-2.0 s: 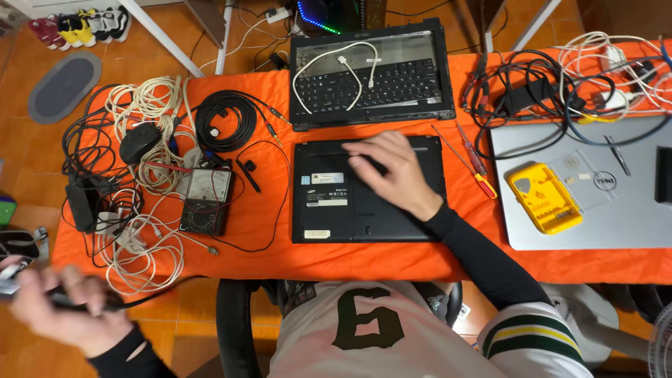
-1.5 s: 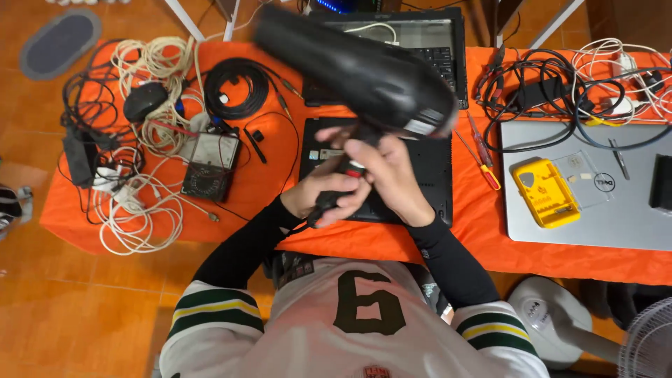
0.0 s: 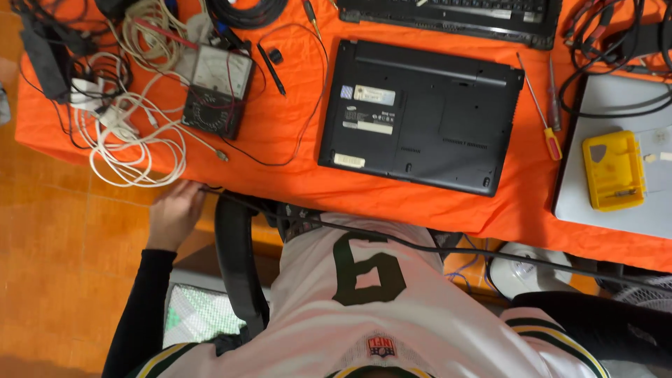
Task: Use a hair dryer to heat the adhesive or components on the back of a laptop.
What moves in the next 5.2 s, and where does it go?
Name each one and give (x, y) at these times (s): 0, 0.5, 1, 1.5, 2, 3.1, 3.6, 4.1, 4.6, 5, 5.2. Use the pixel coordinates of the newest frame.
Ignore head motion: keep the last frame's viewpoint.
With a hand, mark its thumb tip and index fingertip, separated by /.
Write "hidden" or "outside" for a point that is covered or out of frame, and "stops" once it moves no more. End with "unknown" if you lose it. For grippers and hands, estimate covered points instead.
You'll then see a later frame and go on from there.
black hair dryer: hidden hidden outside outside (622, 222) (601, 213) (552, 201) (540, 193) (526, 187) (494, 172) (474, 165)
left hand: (210, 200)/(209, 193) (291, 252)/(303, 211) (479, 279)/(501, 251) (413, 84)/(415, 61) (381, 81)/(388, 74) (353, 60)/(370, 53) (337, 55)/(357, 43) (336, 55)/(359, 47) (328, 55)/(349, 43) (315, 56)/(329, 38) (315, 56)/(330, 39)

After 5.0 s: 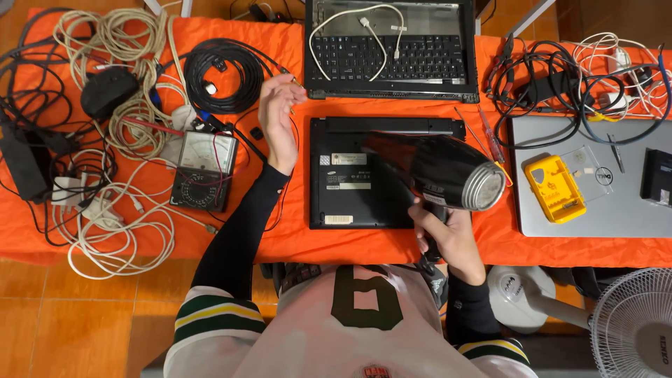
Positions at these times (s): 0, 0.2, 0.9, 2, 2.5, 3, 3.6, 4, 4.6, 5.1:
black hair dryer: (441, 171) (425, 167) (421, 172) (418, 171) (418, 169) (416, 160) (438, 155) (436, 167) (448, 163) (476, 137)
left hand: (279, 93)/(289, 79) (279, 93)/(290, 80) (277, 92)/(291, 80) (276, 89)/(292, 79) (273, 93)/(290, 82) (266, 85)/(285, 73) (252, 77)/(271, 65) (258, 77)/(276, 68) (254, 77)/(273, 67) (247, 79)/(267, 71)
right hand: (415, 212)/(416, 207) (400, 207)/(402, 200) (397, 212)/(399, 206) (396, 211)/(397, 205) (394, 212)/(395, 205) (393, 205)/(394, 198) (420, 195)/(419, 188) (421, 204)/(417, 195) (424, 203)/(424, 196) (454, 181)/(453, 175)

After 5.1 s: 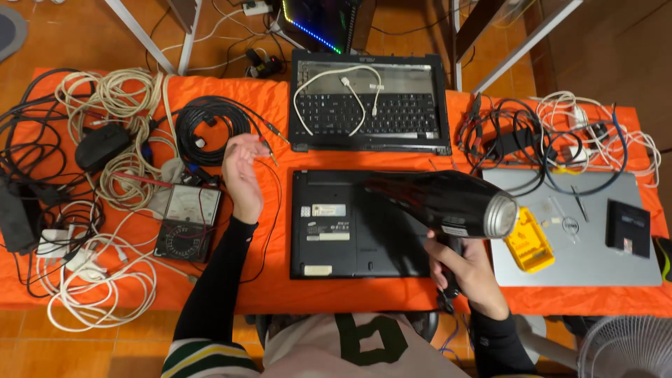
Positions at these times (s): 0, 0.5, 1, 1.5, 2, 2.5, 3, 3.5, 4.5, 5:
black hair dryer: (449, 203) (503, 218) (508, 216) (501, 209) (498, 212) (501, 214) (502, 214) (502, 214) (517, 227) (519, 249)
left hand: (231, 147)/(251, 138) (241, 141)/(259, 133) (277, 142)/(293, 136) (304, 157)/(319, 148) (371, 190)/(376, 166) (317, 157)/(324, 149) (307, 148)/(323, 148) (298, 141)/(317, 141) (294, 149)/(311, 147) (287, 156)/(296, 143)
right hand: (431, 245)/(430, 238) (472, 258)/(474, 251) (474, 252)/(477, 256) (469, 244)/(472, 241) (467, 246)/(466, 242) (471, 249)/(471, 245) (468, 247)/(467, 243) (468, 249)/(466, 244) (489, 264)/(488, 258) (500, 292)/(501, 286)

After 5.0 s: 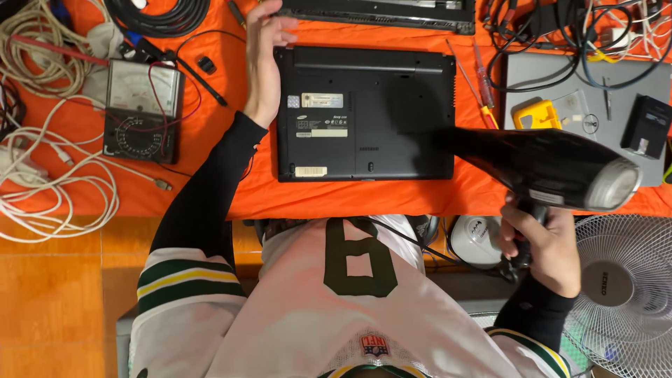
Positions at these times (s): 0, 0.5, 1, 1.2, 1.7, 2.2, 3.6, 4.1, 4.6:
black hair dryer: (546, 166) (502, 188) (425, 193) (397, 195) (358, 177) (404, 141) (436, 139) (469, 140) (534, 143)
left hand: (267, 27)/(279, 9) (254, 25)/(284, 36) unknown
right hand: (509, 211)/(511, 204) (477, 232)/(476, 225) (412, 235)/(407, 222) (399, 240)/(391, 226) (364, 228)/(358, 203) (383, 190)/(383, 180) (400, 184)/(401, 173) (428, 184)/(429, 174) (481, 179)/(480, 173)

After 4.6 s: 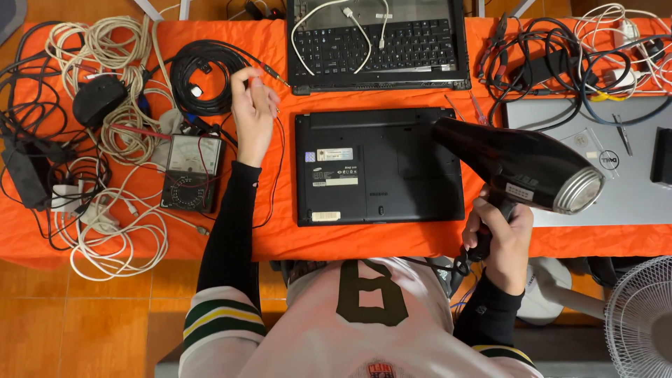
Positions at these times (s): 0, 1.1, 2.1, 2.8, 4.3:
black hair dryer: (523, 166) (523, 154) (527, 140) (520, 147) (494, 149)
left hand: (257, 78)/(263, 81) (271, 85)/(273, 68) (264, 82)/(284, 78) (263, 81)/(282, 79) (270, 82)/(291, 78)
right hand: (481, 204)/(480, 198) (481, 190)/(482, 192) (484, 176)/(486, 169) (480, 184)/(481, 177) (456, 187)/(456, 181)

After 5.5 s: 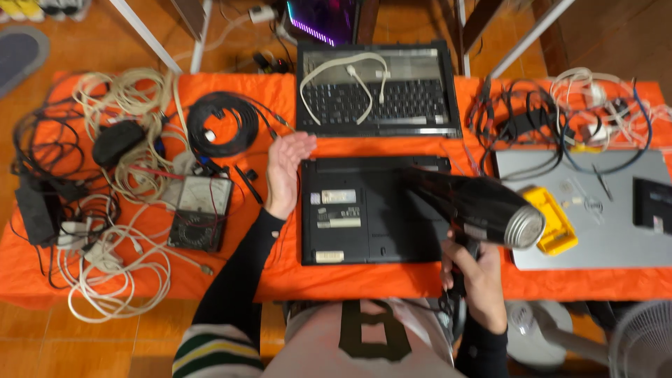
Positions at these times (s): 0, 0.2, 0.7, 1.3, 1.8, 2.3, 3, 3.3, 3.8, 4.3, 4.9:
black hair dryer: (479, 208) (480, 211) (474, 209) (506, 214) (506, 213) (502, 211) (512, 208) (499, 211) (490, 211) (492, 212) (488, 219)
left hand: (276, 138)/(306, 136) (276, 139)/(306, 137) (271, 140)/(299, 139) (275, 142)/(305, 141) (277, 143)/(306, 142) (279, 142)/(308, 142) (279, 142)/(308, 142) (279, 143)/(308, 142) (281, 143)/(309, 144) (224, 197)/(235, 188) (254, 176)/(262, 169)
right hand: (448, 244)/(450, 237) (449, 246)/(450, 237) (450, 245)/(450, 238) (471, 250)/(471, 246) (476, 249)/(475, 245) (470, 249)/(470, 245) (474, 245)/(473, 238) (466, 245)/(466, 240) (458, 244)/(458, 242) (460, 248)/(460, 243) (457, 253)/(457, 249)

